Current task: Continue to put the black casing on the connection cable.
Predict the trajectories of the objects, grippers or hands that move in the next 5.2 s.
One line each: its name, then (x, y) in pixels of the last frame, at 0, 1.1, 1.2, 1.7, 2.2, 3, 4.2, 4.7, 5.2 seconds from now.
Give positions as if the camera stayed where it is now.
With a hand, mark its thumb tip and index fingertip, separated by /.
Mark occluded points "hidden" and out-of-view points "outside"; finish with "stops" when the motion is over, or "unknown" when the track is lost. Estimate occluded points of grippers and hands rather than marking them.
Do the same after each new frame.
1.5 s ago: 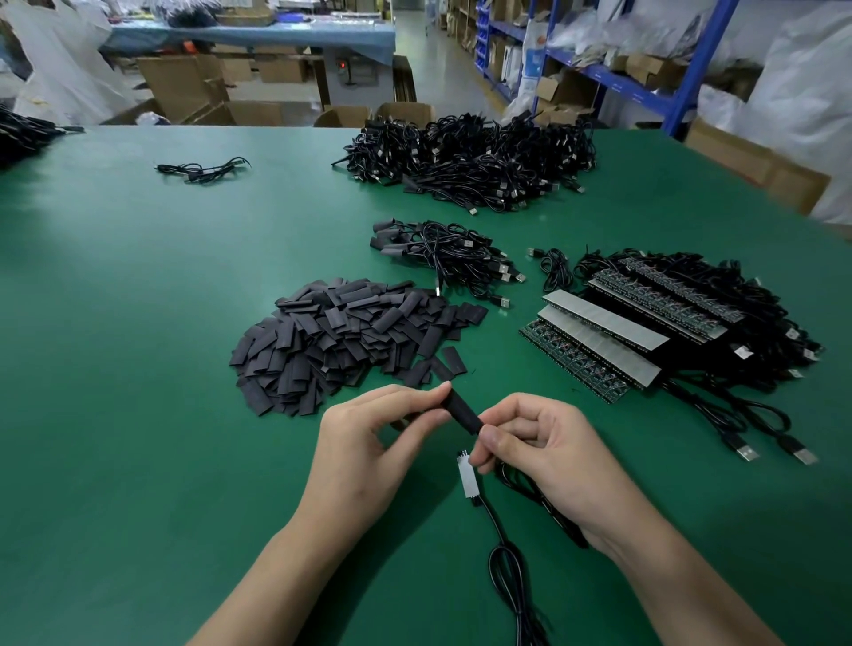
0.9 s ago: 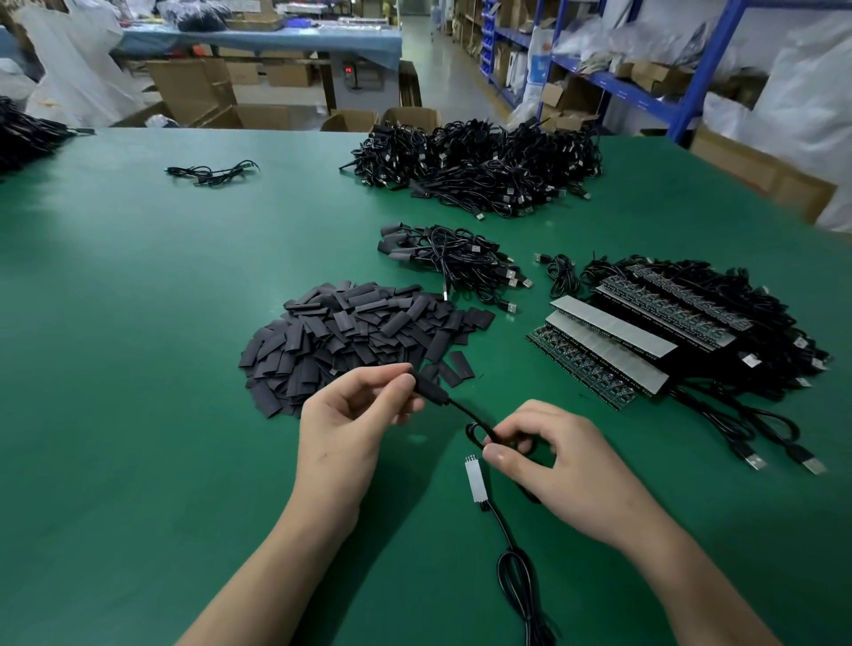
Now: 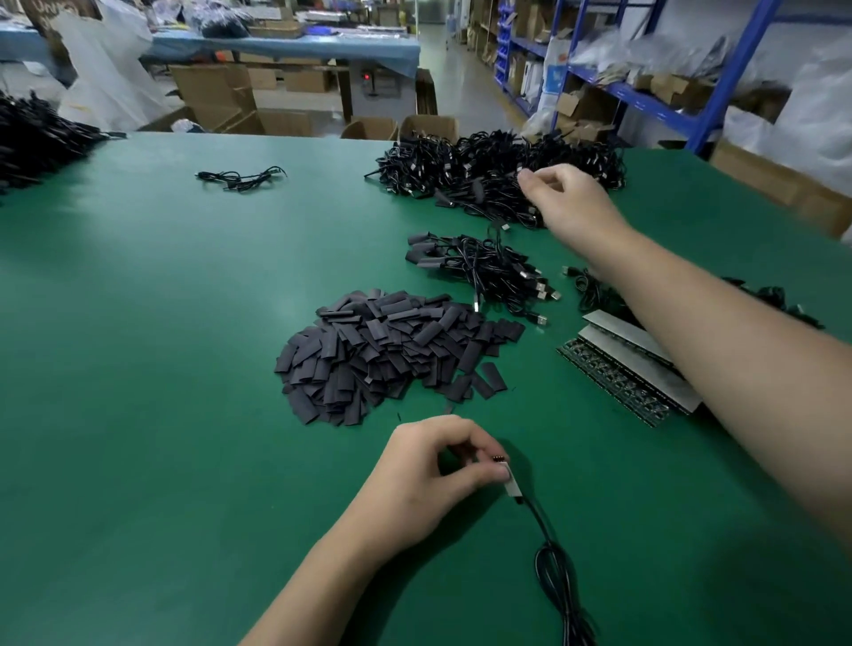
coiled black USB cable with small circuit board: (554, 566) (577, 522) (580, 524) (608, 546) (609, 559) (609, 539) (628, 556) (622, 543) (614, 528)
flat black casing sleeve: hidden (487, 376) (486, 375) (525, 408) (510, 412) (484, 423) (496, 449) (501, 451) (493, 440)
left hand: (505, 470)/(501, 466) (510, 386)/(504, 340) (511, 386)/(503, 343) (527, 432)/(525, 395) (510, 428)/(509, 400) (494, 432)/(483, 415) (506, 459)/(504, 438) (508, 458)/(518, 440) (497, 446)/(503, 429)
right hand: (519, 169)/(523, 185) (547, 393)/(554, 420) (546, 393)/(550, 420) (535, 399)/(548, 451) (510, 442)/(511, 436) (534, 419)/(529, 441) (517, 443)/(521, 460) (518, 438)/(525, 436) (527, 440)/(524, 441)

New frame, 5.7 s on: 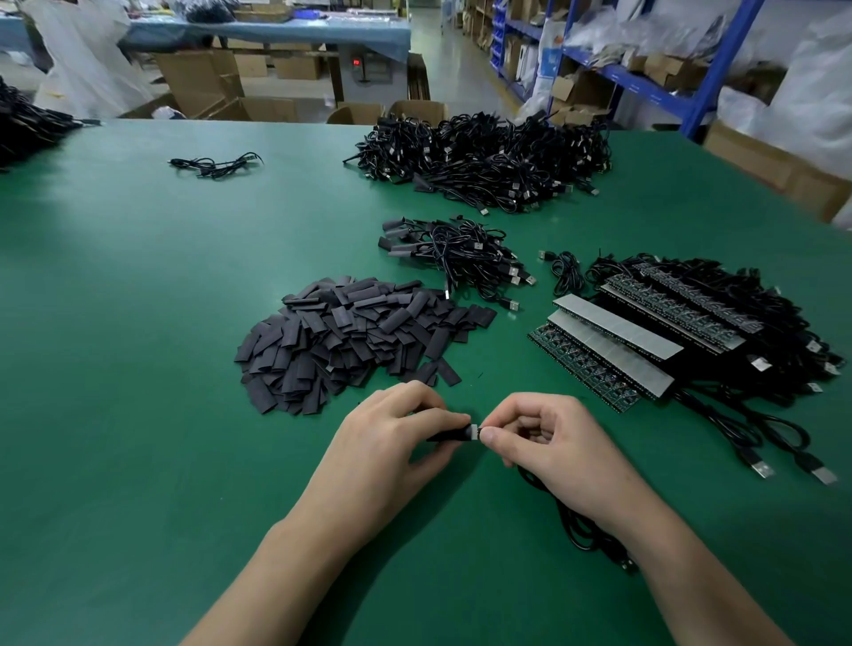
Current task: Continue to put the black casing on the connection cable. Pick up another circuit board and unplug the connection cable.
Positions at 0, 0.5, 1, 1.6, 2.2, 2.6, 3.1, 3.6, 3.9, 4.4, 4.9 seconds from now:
coiled black USB cable with small circuit board: (572, 519) (561, 506) (553, 504) (487, 442) (443, 173) hidden hidden hidden hidden hidden hidden
flat black casing sleeve: (453, 433) (459, 404) (465, 397) (422, 376) (388, 152) hidden hidden hidden hidden hidden hidden
circuit board strip with attached black cables: (699, 298) (699, 298) (699, 298) (699, 298) (699, 298) (699, 298) (684, 287) (728, 304) (737, 304) (737, 295) (750, 276)
left hand: (458, 439)/(465, 421) (442, 412)/(438, 377) (442, 401)/(449, 375) (402, 372)/(405, 357) (414, 374)/(419, 390) (450, 410)/(450, 395) (521, 420)/(534, 399) (704, 295)/(721, 293) (738, 276)/(729, 284) (709, 291)/(698, 290) (744, 275)/(736, 278)
right hand: (483, 433)/(481, 438) (482, 421)/(478, 421) (483, 413)/(479, 416) (475, 447)/(485, 448) (454, 193)/(464, 190) (518, 294)/(527, 285) (674, 305)/(700, 309) (712, 324)/(728, 287) (730, 327)/(725, 284) (725, 321)/(722, 289) (773, 298)/(761, 286)

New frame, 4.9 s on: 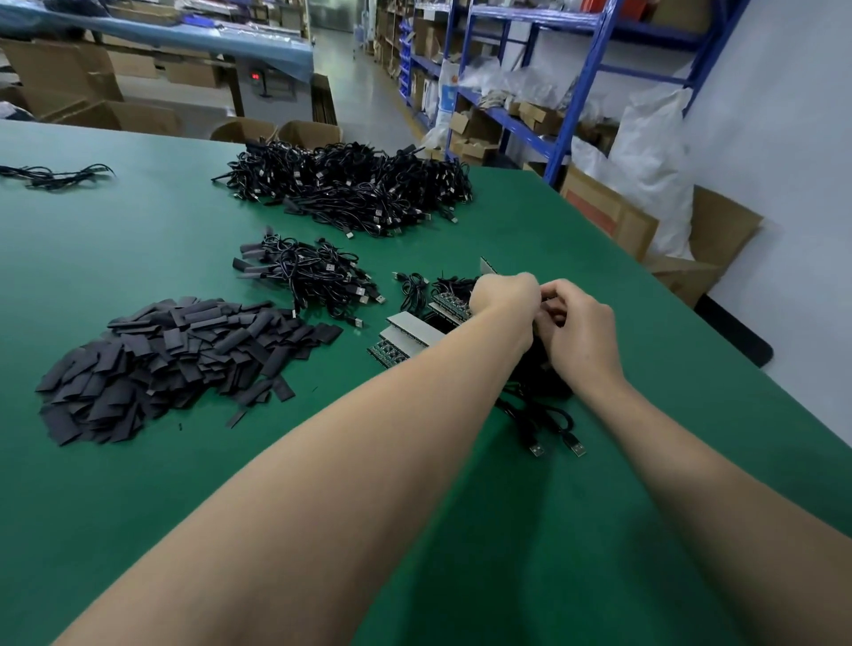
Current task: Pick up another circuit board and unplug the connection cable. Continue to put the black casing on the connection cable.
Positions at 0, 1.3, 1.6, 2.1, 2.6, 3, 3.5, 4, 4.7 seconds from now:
circuit board strip with attached black cables: (522, 296) (319, 260) (195, 444) (215, 436) (299, 439) (316, 432) (293, 430) (291, 431) (297, 444)
left hand: (521, 295)/(520, 297) (321, 242)/(319, 271) (213, 423)/(208, 439) (167, 380)/(172, 392) (238, 436)/(234, 456) (269, 429)/(266, 445) (257, 423)/(267, 441) (264, 411)/(272, 441) (266, 418)/(266, 456)
right hand: (541, 313)/(532, 304) (492, 332)/(479, 327) (125, 579)/(251, 409) (278, 440)/(248, 417) (344, 437)/(347, 415) (350, 414)/(349, 403) (282, 413)/(284, 419) (281, 418)/(277, 421) (279, 432)/(280, 436)

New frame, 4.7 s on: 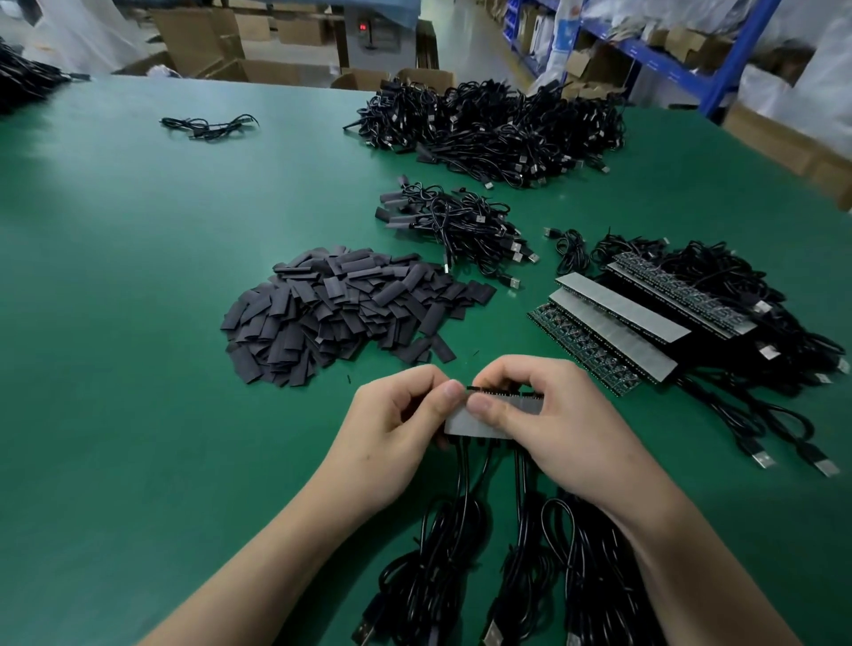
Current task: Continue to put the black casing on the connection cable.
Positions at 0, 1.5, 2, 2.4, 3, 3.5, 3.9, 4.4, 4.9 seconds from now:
circuit board strip with attached black cables: (499, 417) (471, 396) stops
black USB cable with small green circuit board: hidden (616, 449) (583, 472) (575, 470) (555, 470) (557, 476) (553, 482) (560, 483) (564, 482)
flat black casing sleeve: hidden hidden (411, 347) (440, 365) (436, 379) (433, 381) (435, 388) (434, 404) (443, 407)
left hand: (459, 382)/(456, 425) (431, 335)/(419, 327) (435, 344)/(430, 332) (443, 374)/(444, 353) (442, 387)/(440, 367) (441, 385)/(438, 368) (443, 386)/(443, 373) (447, 406)/(445, 388) (450, 416)/(452, 390)
right hand: (465, 399)/(468, 404) (552, 334)/(561, 373) (501, 364)/(510, 388) (500, 361)/(509, 391) (491, 371)/(499, 398) (480, 377)/(495, 406) (480, 389)/(489, 412) (477, 392)/(494, 422) (484, 389)/(502, 420)

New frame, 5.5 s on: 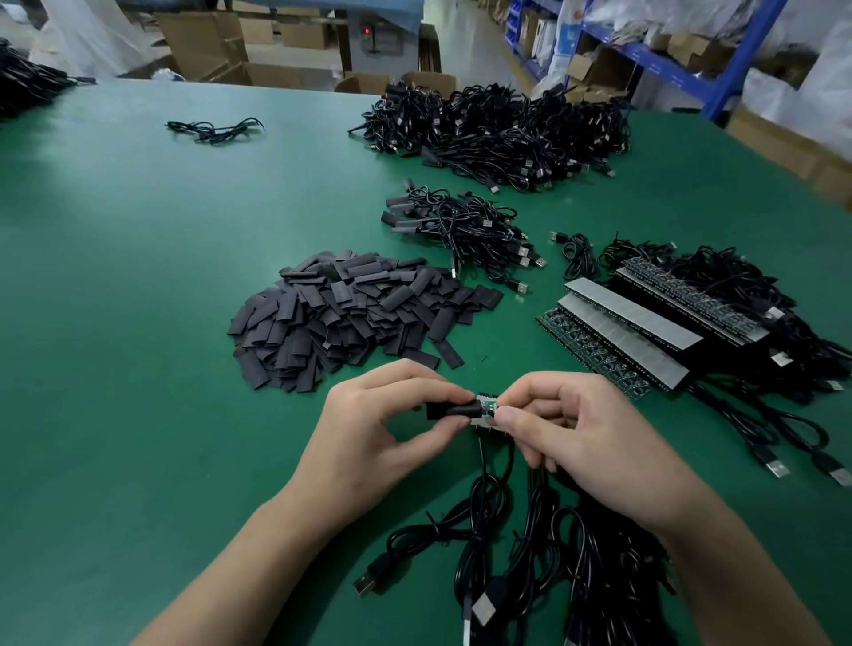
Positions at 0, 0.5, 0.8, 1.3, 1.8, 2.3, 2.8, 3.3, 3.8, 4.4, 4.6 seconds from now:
black USB cable with small green circuit board: (575, 490) (587, 509) (589, 514) (578, 515) (580, 517) (580, 520) (580, 507) (574, 511) (573, 515) (572, 522) (568, 523)
flat black casing sleeve: (454, 409) (459, 421) (458, 423) (457, 429) (456, 421) (455, 423) (464, 385) (468, 376) stops
left hand: (459, 415)/(462, 395) (465, 424)/(470, 406) (463, 431)/(471, 412) (469, 435)/(475, 414) (466, 426)/(470, 402) (469, 425)/(472, 405) (450, 392)/(441, 357) (450, 385)/(451, 354) (440, 374)/(448, 365) (449, 377)/(452, 353) (451, 376)/(454, 349)
right hand: (494, 410)/(494, 425) (485, 418)/(493, 442) (493, 423)/(490, 441) (486, 427)/(497, 449) (491, 421)/(498, 440) (482, 426)/(491, 441) (498, 406)/(490, 421) (488, 402)/(489, 425) (483, 412)/(475, 420) (480, 406)/(480, 413) (480, 408)/(479, 412)

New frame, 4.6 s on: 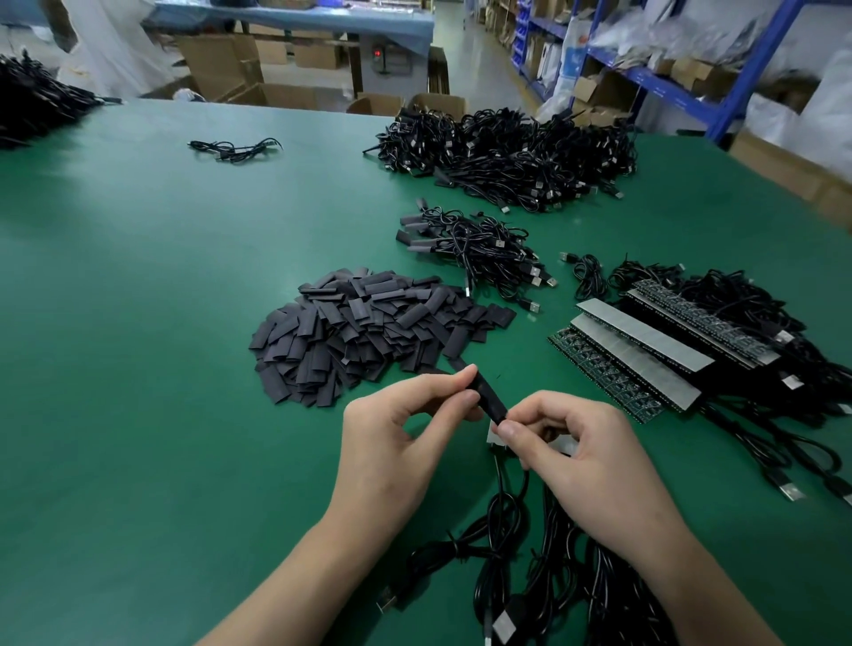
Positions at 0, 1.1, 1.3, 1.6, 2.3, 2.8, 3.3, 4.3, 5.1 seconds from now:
circuit board strip with attached black cables: (554, 441) (554, 441) (554, 441) (541, 439) (508, 439) (521, 454) (544, 459) (528, 447) (528, 447)
black USB cable with small green circuit board: (590, 542) (463, 179) (460, 180) hidden hidden hidden hidden hidden hidden
flat black casing sleeve: (487, 397) (426, 183) (417, 174) hidden hidden hidden hidden hidden hidden
black USB cable with small green circuit board: hidden hidden hidden hidden hidden hidden (474, 553) (590, 452) (604, 467)
left hand: (471, 394)/(474, 368) (401, 355)/(426, 377) (409, 358)/(424, 366) (444, 386)/(442, 370) (478, 394)/(480, 452) (491, 406)/(499, 465) (483, 394)/(464, 463) (409, 353)/(382, 405) (443, 366)/(453, 333)
right hand: (500, 426)/(498, 431) (452, 181)/(463, 168) (433, 241)/(436, 242) (499, 429)/(517, 425) (468, 423)/(477, 437) (482, 437)/(496, 453) (487, 428)/(497, 452) (545, 354)/(537, 390) (507, 397)/(518, 421)

